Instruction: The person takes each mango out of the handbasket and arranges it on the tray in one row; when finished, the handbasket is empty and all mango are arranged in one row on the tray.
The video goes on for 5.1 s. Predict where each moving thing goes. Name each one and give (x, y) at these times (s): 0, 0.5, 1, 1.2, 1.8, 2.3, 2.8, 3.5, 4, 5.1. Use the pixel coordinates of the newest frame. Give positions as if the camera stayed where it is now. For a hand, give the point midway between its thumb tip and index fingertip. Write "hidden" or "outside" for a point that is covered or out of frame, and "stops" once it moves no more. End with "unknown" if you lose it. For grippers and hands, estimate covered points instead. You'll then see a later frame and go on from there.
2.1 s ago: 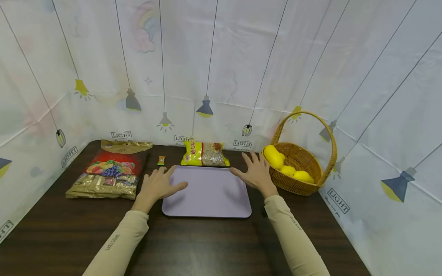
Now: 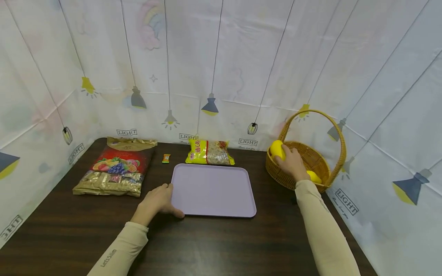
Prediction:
yellow mango: (278, 152) (273, 151) (257, 152) (249, 153) (230, 159) (214, 164) (204, 168) (193, 173) (184, 172) (180, 172)
right hand: (284, 150) (278, 150) (264, 151) (256, 153) (237, 157) (222, 163) (212, 167) (201, 171) (194, 171) (187, 170)

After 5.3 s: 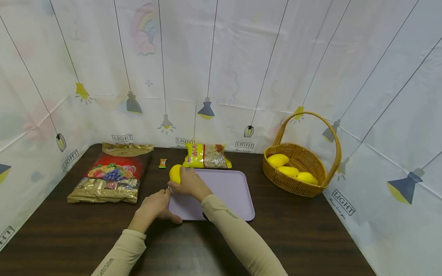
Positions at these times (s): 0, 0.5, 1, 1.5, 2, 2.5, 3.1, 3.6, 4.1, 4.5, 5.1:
right hand: (185, 174) (197, 170) (217, 166) (239, 162) (264, 160) (289, 161) (301, 166) (303, 166) (304, 171) (306, 171) (308, 166)

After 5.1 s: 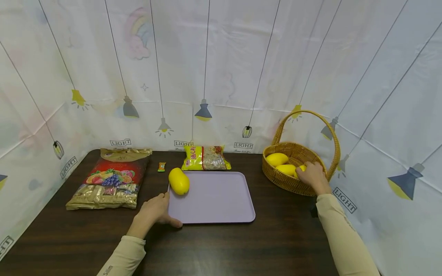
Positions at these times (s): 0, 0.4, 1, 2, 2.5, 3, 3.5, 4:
yellow mango: (304, 172) (301, 167) (292, 163) (257, 160) (235, 164) (217, 172) (205, 177) (198, 180)
right hand: (307, 164) (304, 160) (295, 157) (261, 155) (239, 159) (222, 168) (211, 173) (204, 175)

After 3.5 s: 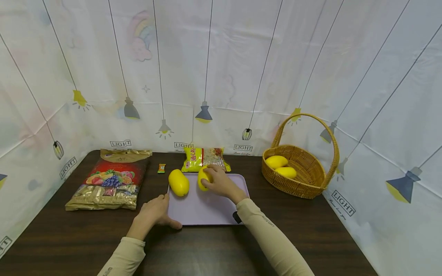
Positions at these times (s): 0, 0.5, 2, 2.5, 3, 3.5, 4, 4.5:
right hand: (211, 174) (204, 176) (205, 178) (210, 177) (217, 174) (230, 169) (249, 162) (266, 159)

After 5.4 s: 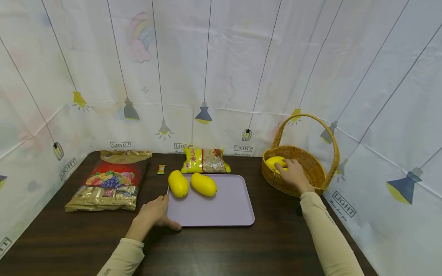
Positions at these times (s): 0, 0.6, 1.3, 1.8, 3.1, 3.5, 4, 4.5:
yellow mango: (284, 172) (284, 172) (285, 172) (285, 172) (277, 161) (270, 160) (254, 164) (239, 175)
right hand: (285, 161) (288, 161) (288, 165) (287, 166) (285, 154) (277, 154) (260, 157) (245, 168)

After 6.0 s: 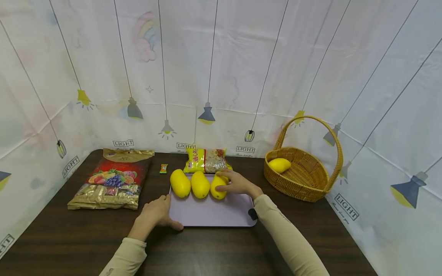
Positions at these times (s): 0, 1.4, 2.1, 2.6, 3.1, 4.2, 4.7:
right hand: (224, 180) (233, 173) (248, 162) (264, 156) (274, 156) (282, 159) (281, 160)

